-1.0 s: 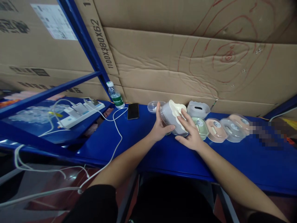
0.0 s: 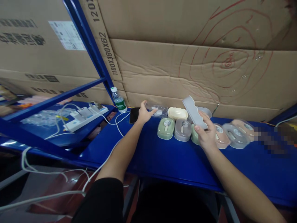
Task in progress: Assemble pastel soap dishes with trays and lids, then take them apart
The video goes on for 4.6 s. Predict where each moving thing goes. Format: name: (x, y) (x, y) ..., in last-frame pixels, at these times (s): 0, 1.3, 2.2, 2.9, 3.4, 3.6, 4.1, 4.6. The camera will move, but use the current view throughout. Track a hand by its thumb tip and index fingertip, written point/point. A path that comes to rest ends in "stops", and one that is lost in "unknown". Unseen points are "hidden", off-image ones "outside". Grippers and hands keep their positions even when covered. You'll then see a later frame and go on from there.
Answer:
grey soap dish base: hidden (184, 117) (172, 120) (165, 113) (152, 106) (152, 106) (163, 109) (199, 111)
left hand: (156, 109)/(147, 101) (155, 105)/(147, 98) (177, 130)/(166, 104) (173, 121)/(157, 100) (159, 108)/(142, 97) (160, 109)/(144, 97) (170, 119)/(155, 98) (157, 108)/(154, 107)

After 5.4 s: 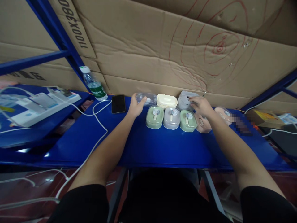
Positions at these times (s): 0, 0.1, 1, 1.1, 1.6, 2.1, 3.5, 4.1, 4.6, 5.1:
green soap dish base: (155, 119) (155, 119) (155, 117) (155, 117) (150, 122) (150, 124) stops
clear soap dish lid: (155, 114) (155, 114) (156, 113) (156, 113) (152, 116) (155, 95) (142, 97) stops
right hand: (191, 105)/(187, 102) (191, 105)/(187, 103) (174, 124)/(171, 119) (173, 124)/(170, 120) (169, 128)/(167, 122) (167, 129)/(166, 117) (152, 99)/(151, 99) (152, 101)/(151, 98) (151, 101)/(151, 100) (150, 124)/(147, 115)

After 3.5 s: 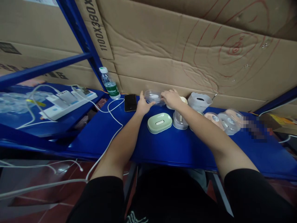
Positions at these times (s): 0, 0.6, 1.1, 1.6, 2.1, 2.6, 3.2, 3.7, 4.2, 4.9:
green soap dish base: (160, 123) (160, 123) (160, 123) (158, 124) (160, 125) (173, 104) (180, 103) (205, 92) (204, 94) (202, 97)
cream drain tray: hidden hidden hidden hidden hidden hidden (173, 107) (171, 104) (175, 107) (179, 97)
right hand: (162, 99)/(162, 98) (163, 101)/(161, 98) (162, 101)/(161, 100) (161, 123)/(158, 113) (167, 130)/(163, 128) (182, 113)/(180, 112) (187, 110)/(184, 101) (210, 95)/(215, 90) unknown

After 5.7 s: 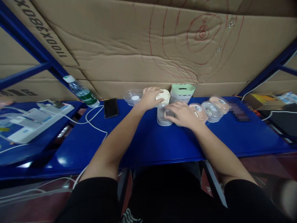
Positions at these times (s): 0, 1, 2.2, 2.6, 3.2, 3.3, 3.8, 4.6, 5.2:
grey soap dish base: (164, 116) (156, 123) (155, 123) (154, 123) (155, 122) (155, 122) (155, 120) (154, 113) (141, 105)
clear soap dish lid: (164, 111) (156, 118) (146, 105) (128, 85) (136, 95) (137, 96) (135, 95) stops
cream drain tray: hidden hidden hidden hidden hidden hidden hidden (159, 114) (146, 103)
left hand: (162, 100)/(163, 93) (154, 132)/(157, 111) (140, 107)/(139, 100) (122, 83)/(121, 88) (135, 93)/(129, 95) (135, 89)/(129, 96) (142, 100)/(140, 96) (158, 123)/(158, 103) (148, 107)/(145, 97)
right hand: (165, 117)/(164, 109) (160, 133)/(154, 113) (162, 131)/(157, 104) (161, 131)/(155, 107) (160, 132)/(154, 117) (161, 132)/(153, 119) (159, 127)/(154, 119) (156, 127)/(158, 100) (155, 110)/(155, 112)

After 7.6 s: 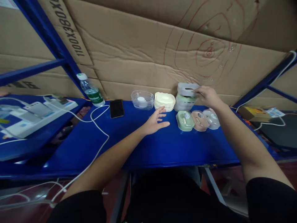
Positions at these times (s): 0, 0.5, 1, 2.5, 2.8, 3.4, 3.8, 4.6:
grey soap dish base: (188, 89) (188, 93) (194, 93) stops
green soap dish base: (185, 122) (185, 122) (179, 118) (172, 128) (171, 128) (171, 124) (172, 117) (202, 101)
clear soap dish lid: (185, 117) (185, 117) (179, 114) (138, 93) (142, 97) (145, 96) stops
left hand: (169, 124)/(166, 106) (171, 129)/(170, 113) (170, 128)/(168, 112) (128, 91)/(125, 86) (134, 91)/(130, 92) (156, 104)/(147, 92) (173, 122)/(167, 107) (170, 105)/(174, 85)
right hand: (195, 95)/(191, 94) (193, 95)/(190, 91) (174, 126)/(173, 115) (170, 130)/(167, 113) (170, 131)/(167, 114) (172, 133)/(167, 119) (177, 122)/(173, 115) (205, 112)/(203, 104)

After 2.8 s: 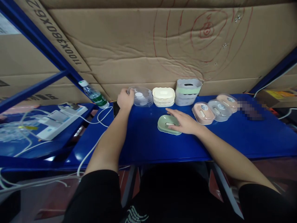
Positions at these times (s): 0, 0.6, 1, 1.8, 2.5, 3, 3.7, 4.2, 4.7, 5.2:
green soap dish base: (169, 125) (169, 120) (167, 113) (199, 92) (200, 92) (211, 76) (194, 83) (195, 82) (196, 82) (190, 82)
pink soap dish with lid: (203, 113) (203, 113) (203, 113) (203, 113) (203, 113) (198, 113) (189, 114) (177, 116) (178, 116) (174, 117)
left hand: (132, 90)/(129, 92) (152, 101)/(142, 89) (169, 118)/(164, 103) (167, 100)/(169, 78) (185, 91)/(184, 92) (200, 84)/(197, 84) (193, 85)/(193, 84) (195, 84)/(195, 83) (198, 84)/(197, 79) (173, 127)/(168, 105)
right hand: (169, 127)/(164, 110) (172, 129)/(165, 115) (172, 118)/(169, 111) (202, 104)/(201, 95) (197, 106)/(204, 92) (188, 100)/(212, 79) (184, 120)/(182, 114) (181, 126)/(175, 109) (181, 126)/(175, 109) (175, 126)/(170, 112)

